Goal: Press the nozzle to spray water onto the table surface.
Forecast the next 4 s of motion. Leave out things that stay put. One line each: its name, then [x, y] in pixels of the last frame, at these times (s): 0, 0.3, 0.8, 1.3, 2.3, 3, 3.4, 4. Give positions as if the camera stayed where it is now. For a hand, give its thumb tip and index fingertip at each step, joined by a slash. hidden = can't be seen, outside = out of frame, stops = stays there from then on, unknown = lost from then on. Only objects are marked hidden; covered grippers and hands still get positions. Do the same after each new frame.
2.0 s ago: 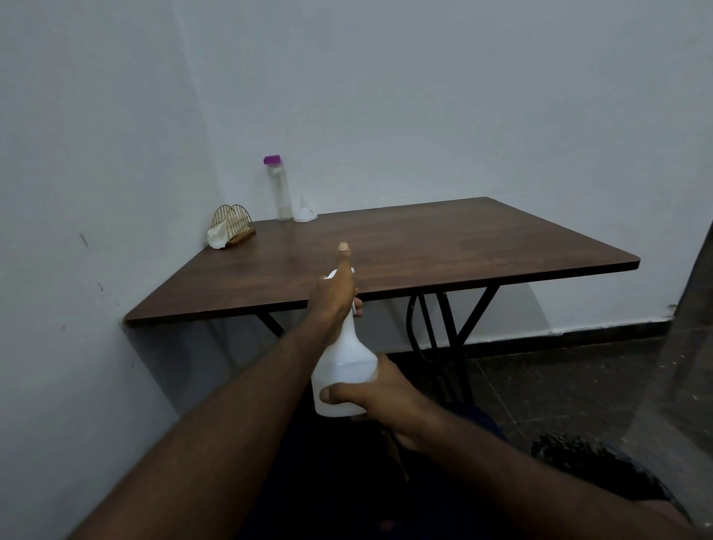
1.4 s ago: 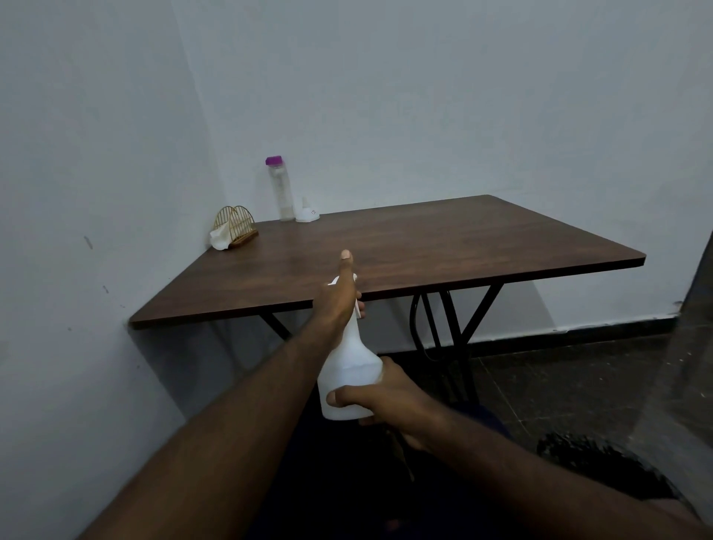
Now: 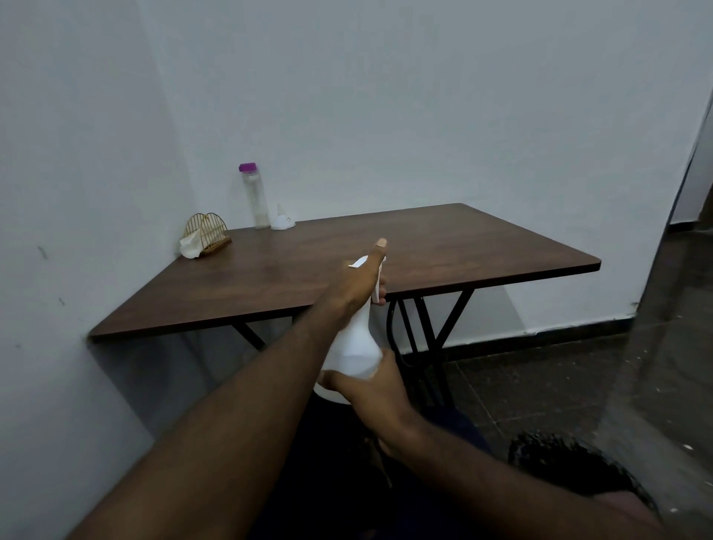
white spray bottle: [355, 342] [351, 344] [360, 321] [371, 235] [323, 194] stops
left hand: [380, 238]/[391, 263] [379, 239]/[386, 269] [396, 252]/[384, 257] [349, 275]/[357, 241] [337, 224]/[328, 211] [322, 221]/[310, 205] [323, 219]/[309, 204] [316, 226]/[311, 207]
right hand: [317, 381]/[355, 345] [315, 384]/[354, 349] [324, 360]/[360, 324] [341, 260]/[380, 242] [313, 219]/[327, 204] [318, 219]/[331, 204] [313, 211]/[332, 201] [318, 213]/[337, 198]

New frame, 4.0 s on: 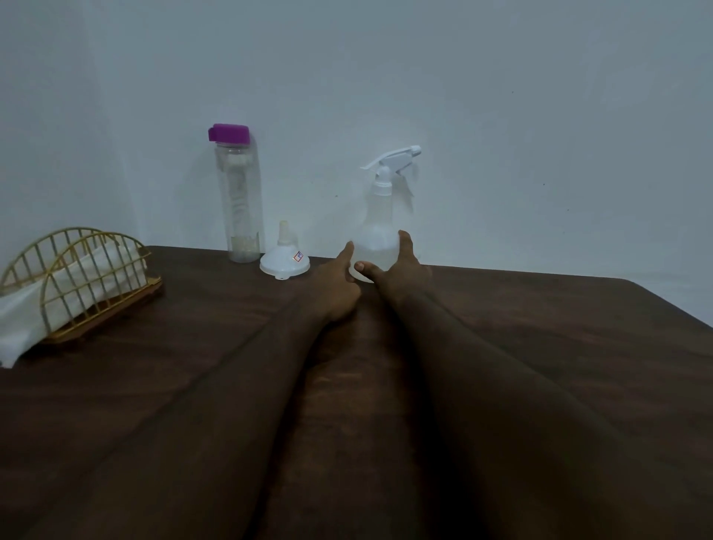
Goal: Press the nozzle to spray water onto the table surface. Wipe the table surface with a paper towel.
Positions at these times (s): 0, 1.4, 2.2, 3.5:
left hand: [349, 285]/[347, 241] [2, 333]/outside outside outside
right hand: [360, 260]/[402, 231] [32, 317]/[38, 322] [1, 228]/[3, 238] unknown

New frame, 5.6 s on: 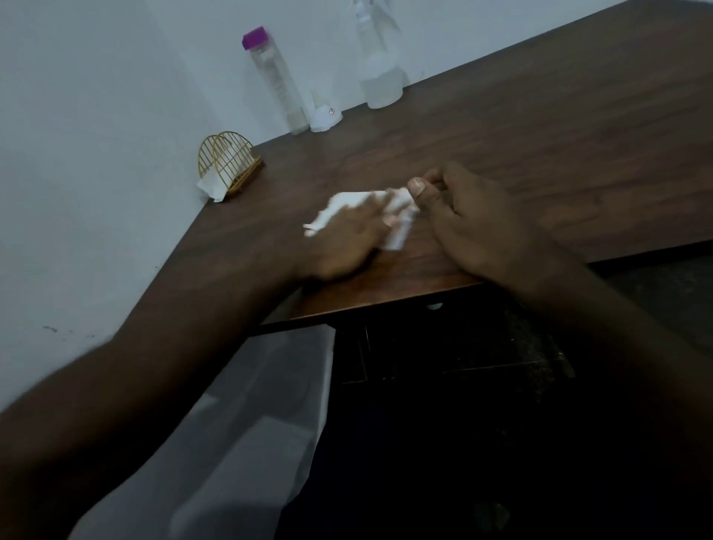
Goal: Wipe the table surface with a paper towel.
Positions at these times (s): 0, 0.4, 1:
white paper towel: hidden [312, 183] [353, 186]
right hand: [413, 176]/[422, 188] [405, 185]/[426, 192] [447, 131]/[435, 152]

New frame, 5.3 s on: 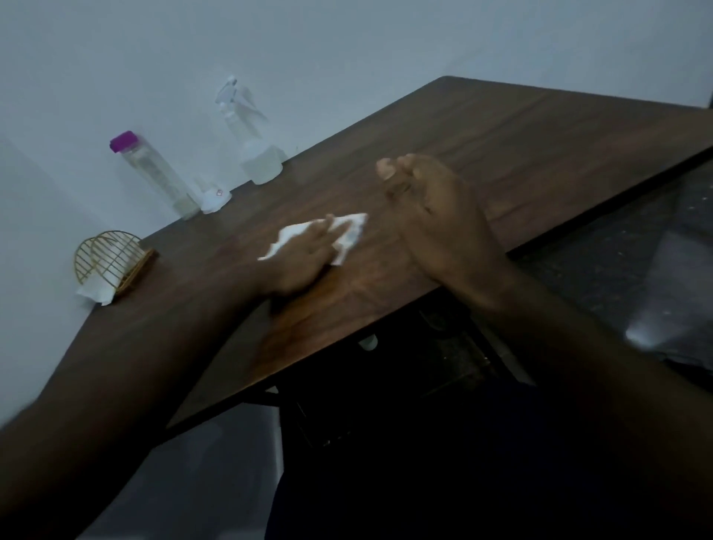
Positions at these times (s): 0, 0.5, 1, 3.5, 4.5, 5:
white paper towel: hidden [341, 228] [398, 216] [335, 193] [477, 236] [515, 188]
right hand: [383, 163]/[393, 165] [404, 172]/[414, 171] [423, 150]/[431, 183] [435, 149]/[463, 135] [534, 99]/[518, 155] [627, 74]/[607, 138]

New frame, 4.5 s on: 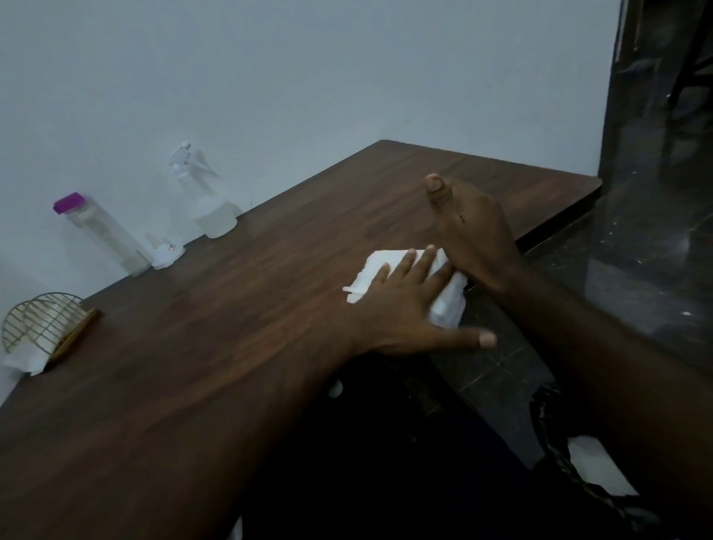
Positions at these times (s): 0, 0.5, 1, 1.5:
white paper towel: [405, 281] [435, 238] [373, 303] [326, 317]
left hand: [479, 330]/[455, 252] [483, 280]/[478, 222] [390, 333]/[410, 274] [307, 254]/[302, 260]
right hand: [432, 172]/[433, 212] [498, 153]/[494, 199] [400, 190]/[413, 187] [419, 184]/[427, 190]

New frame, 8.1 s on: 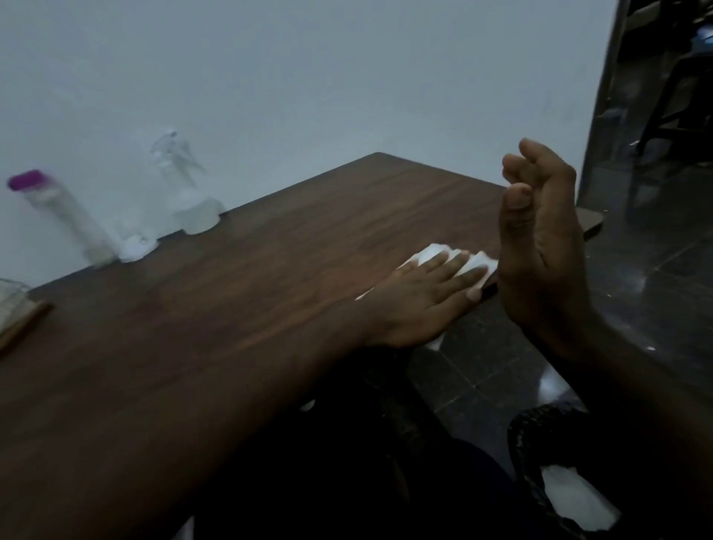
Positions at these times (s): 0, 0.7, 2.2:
white paper towel: [437, 278] [217, 415] [608, 456]
left hand: [488, 290]/[489, 260] [215, 462]/[256, 391] [566, 419]/[566, 417]
right hand: [518, 179]/[522, 144] [334, 429]/[321, 313] [645, 456]/[641, 454]

